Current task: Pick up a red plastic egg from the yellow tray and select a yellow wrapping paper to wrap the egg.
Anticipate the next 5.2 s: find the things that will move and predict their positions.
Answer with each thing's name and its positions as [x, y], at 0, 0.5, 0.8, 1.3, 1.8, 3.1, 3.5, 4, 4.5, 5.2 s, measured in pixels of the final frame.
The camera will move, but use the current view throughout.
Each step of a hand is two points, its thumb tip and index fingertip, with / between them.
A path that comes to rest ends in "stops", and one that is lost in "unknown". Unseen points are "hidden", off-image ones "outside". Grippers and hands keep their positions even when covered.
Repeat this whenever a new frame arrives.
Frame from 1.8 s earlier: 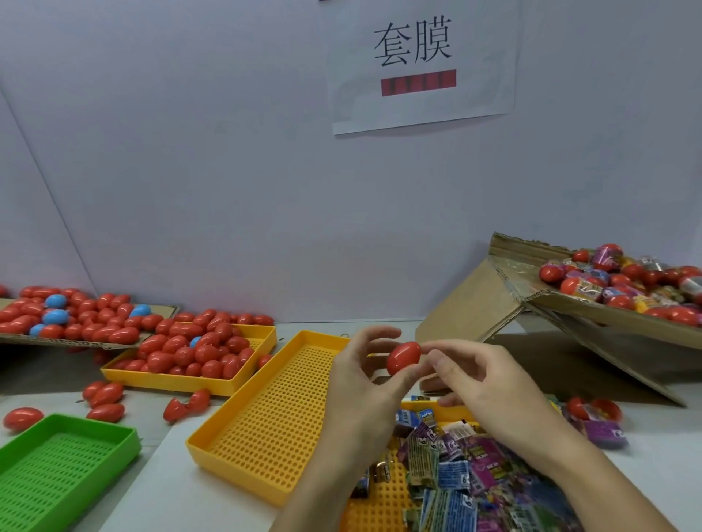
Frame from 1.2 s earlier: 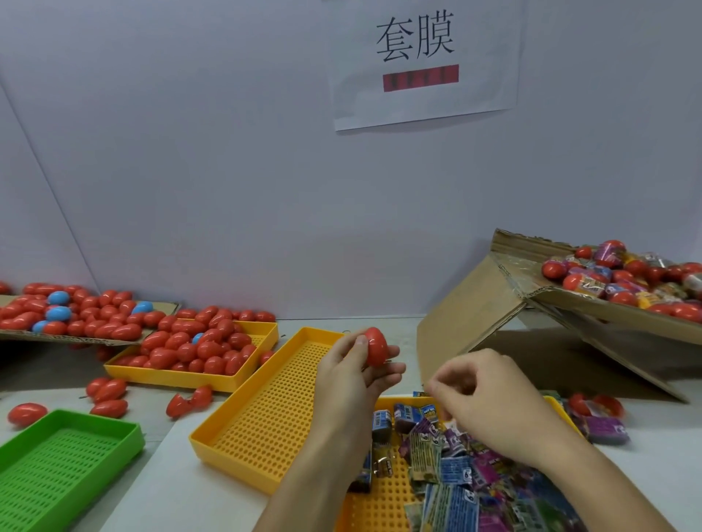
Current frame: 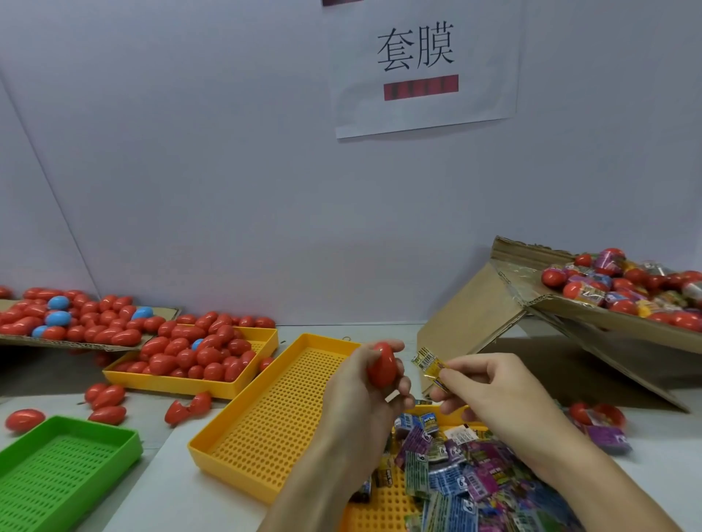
red plastic egg: [382, 365] [390, 361] [383, 376] [370, 372] [379, 373] [387, 377] [381, 378] [373, 375] [387, 380] [382, 379]
yellow wrapper sleeve: [428, 363] [430, 357] [428, 365] [421, 365] [423, 363] [433, 365] [429, 367] [421, 364] [431, 379] [428, 380]
left hand: [387, 352]/[406, 350] [405, 355]/[400, 342] [421, 356]/[421, 375] [402, 351]/[405, 364] [405, 351]/[410, 361] [422, 359]/[418, 353] [422, 358]/[430, 368] [413, 350]/[418, 362] [429, 360]/[433, 371] [423, 360]/[429, 372]
right hand: [440, 371]/[428, 376] [440, 365]/[433, 364] [434, 357]/[419, 367] [432, 353]/[414, 379] [432, 346]/[419, 373] [423, 372]/[432, 335] [416, 382]/[422, 327] [421, 376]/[419, 346] [429, 356]/[418, 383] [425, 370]/[419, 379]

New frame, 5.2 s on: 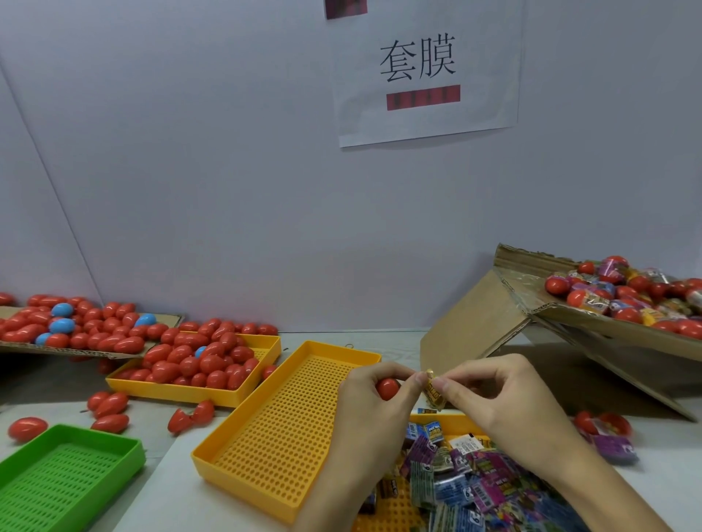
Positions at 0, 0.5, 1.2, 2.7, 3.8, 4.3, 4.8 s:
red plastic egg: [387, 388] [396, 378] [420, 374] [426, 378] stops
yellow wrapper sleeve: [433, 389] [449, 377] [445, 363] [438, 365] stops
left hand: [428, 369]/[434, 380] [411, 378]/[415, 376] [427, 374]/[427, 358] [438, 386]/[431, 364] stops
right hand: [430, 379]/[424, 388] [454, 363]/[446, 373] [453, 355]/[442, 359] [447, 374]/[440, 359] [456, 361]/[437, 359] stops

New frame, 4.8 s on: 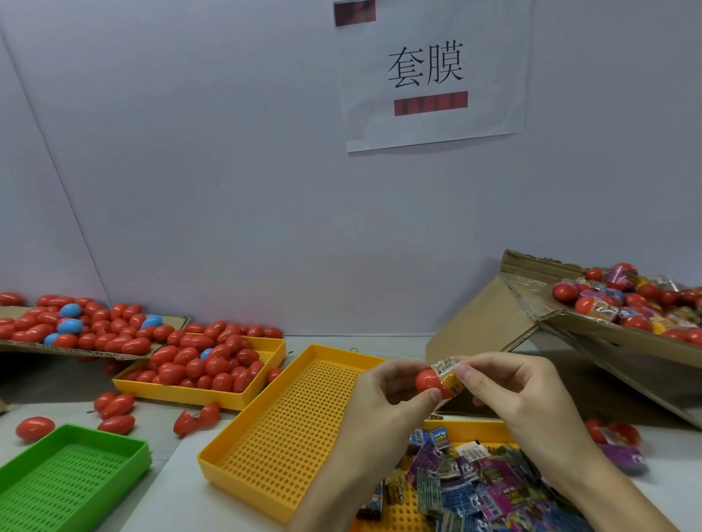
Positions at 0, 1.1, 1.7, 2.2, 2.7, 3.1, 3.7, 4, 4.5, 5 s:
red plastic egg: [434, 383] [427, 385] [430, 383] [433, 385] [429, 379] [424, 378] [418, 376] [414, 378] [420, 379] [413, 382]
yellow wrapper sleeve: [448, 374] [434, 373] [438, 370] [438, 375] [432, 367] [429, 370] [426, 370] [421, 368] [425, 372] [417, 373]
left hand: [444, 389]/[437, 366] [434, 373]/[438, 368] [443, 376]/[443, 368] [442, 373]/[441, 362] [431, 363]/[436, 364] [431, 363]/[443, 370] [439, 364]/[450, 378] [440, 364]/[449, 388] [414, 350]/[451, 376] [399, 359]/[426, 378]
right hand: [464, 370]/[445, 362] [444, 377]/[435, 363] [454, 374]/[440, 355] [445, 380]/[436, 376] [415, 403]/[424, 343] [414, 403]/[425, 339] [415, 399]/[431, 336] [414, 399]/[437, 334] [410, 402]/[429, 324] [403, 407]/[423, 332]

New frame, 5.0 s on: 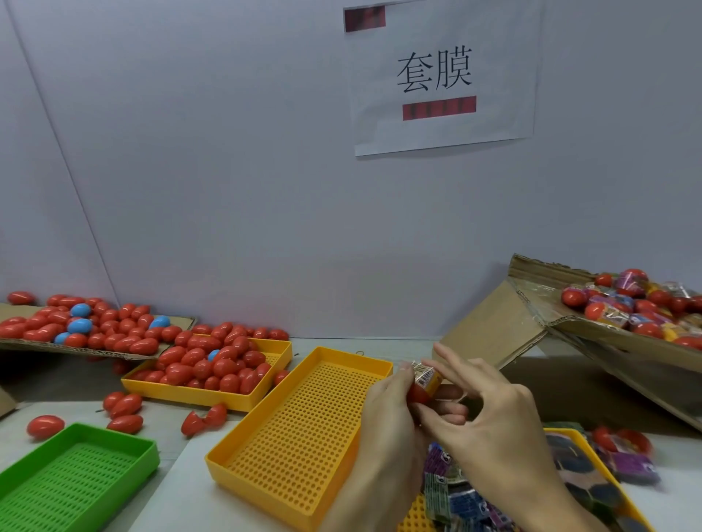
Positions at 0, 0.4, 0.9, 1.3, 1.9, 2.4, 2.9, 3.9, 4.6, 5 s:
red plastic egg: [421, 386] [434, 381] [434, 382] [429, 382] [436, 386] [427, 379] [435, 380] [436, 378] [403, 363] [401, 355]
yellow wrapper sleeve: [426, 377] [437, 377] [435, 376] [431, 379] [438, 380] [429, 373] [435, 375] [438, 379] [401, 355] [396, 359]
left hand: [407, 363]/[434, 382] [423, 355]/[449, 376] [428, 359]/[451, 383] [417, 360]/[447, 391] [428, 365]/[465, 391] [414, 363]/[443, 380] [421, 364]/[458, 390] [438, 368]/[451, 383] [393, 357]/[432, 363] [417, 355]/[402, 356]
right hand: [411, 411]/[431, 336] [422, 407]/[439, 337] [421, 405]/[437, 335] [420, 408]/[433, 335] [423, 407]/[435, 339] [422, 401]/[425, 349] [436, 389]/[428, 349] [432, 391]/[426, 346] [446, 375]/[437, 337] [445, 377]/[437, 348]

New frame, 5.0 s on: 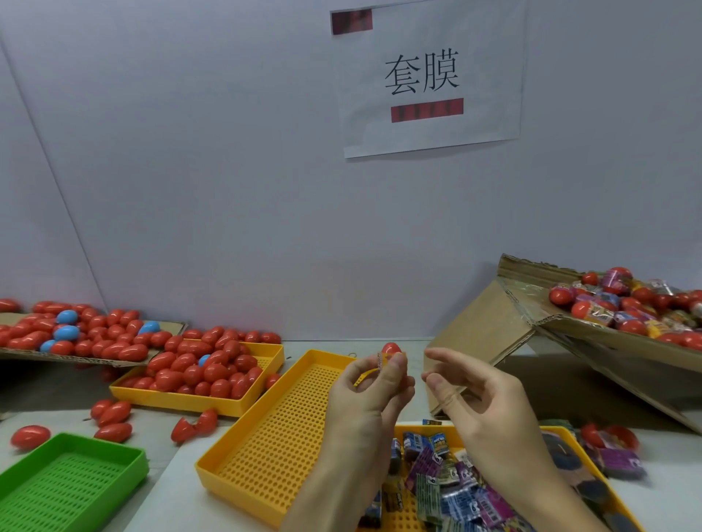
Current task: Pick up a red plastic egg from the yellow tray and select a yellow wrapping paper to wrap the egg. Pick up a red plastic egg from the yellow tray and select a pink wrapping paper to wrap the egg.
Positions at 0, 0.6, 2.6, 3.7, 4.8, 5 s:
red plastic egg: [391, 356] [406, 388] hidden hidden hidden hidden
yellow wrapper sleeve: [386, 361] [406, 378] hidden hidden hidden hidden
red plastic egg: hidden hidden [296, 342] [393, 415] [389, 411] [390, 403]
pink wrapper sleeve: hidden hidden hidden [427, 420] [447, 400] [436, 404]
left hand: [406, 356]/[392, 357] [404, 374]/[421, 381] [297, 341]/[299, 334] [381, 392]/[395, 401] [448, 403]/[433, 401] [434, 390]/[435, 408]
right hand: [434, 378]/[427, 349] [409, 397]/[404, 375] [439, 403]/[421, 395] [433, 413]/[434, 402] [448, 381]/[446, 387] [434, 383]/[427, 397]

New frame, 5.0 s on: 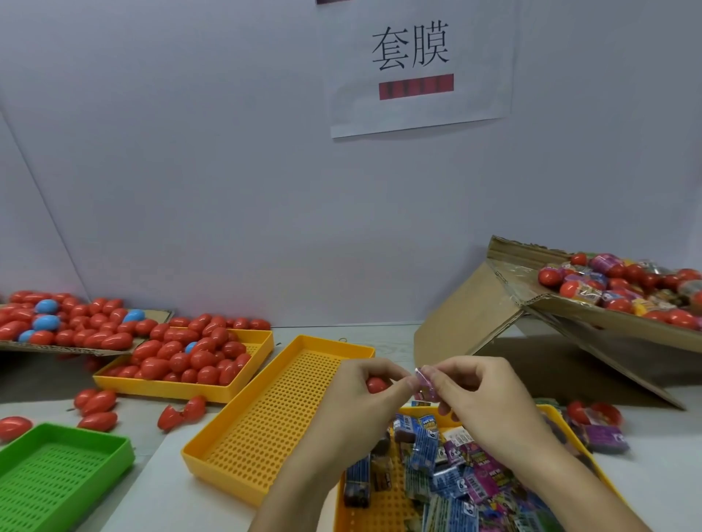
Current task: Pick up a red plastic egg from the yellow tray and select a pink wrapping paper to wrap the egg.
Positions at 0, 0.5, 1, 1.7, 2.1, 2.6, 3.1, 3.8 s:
red plastic egg: [377, 385] [363, 375] [366, 377] [367, 375] [371, 379] stops
pink wrapper sleeve: [424, 385] [405, 364] [411, 375] [412, 375] [416, 375] [414, 380] [415, 391] [417, 391]
left hand: [422, 371]/[423, 389] [397, 355]/[408, 364] [403, 356]/[410, 374] [404, 354]/[412, 368] [407, 354]/[413, 363] [409, 358]/[417, 369] [413, 363]/[423, 380] [420, 367]/[415, 337]
right hand: [422, 365]/[415, 379] [423, 358]/[411, 360] [419, 357]/[402, 384] [416, 358]/[401, 377] [425, 356]/[408, 372] [433, 360]/[420, 369] [424, 391]/[405, 342] [417, 372]/[404, 357]

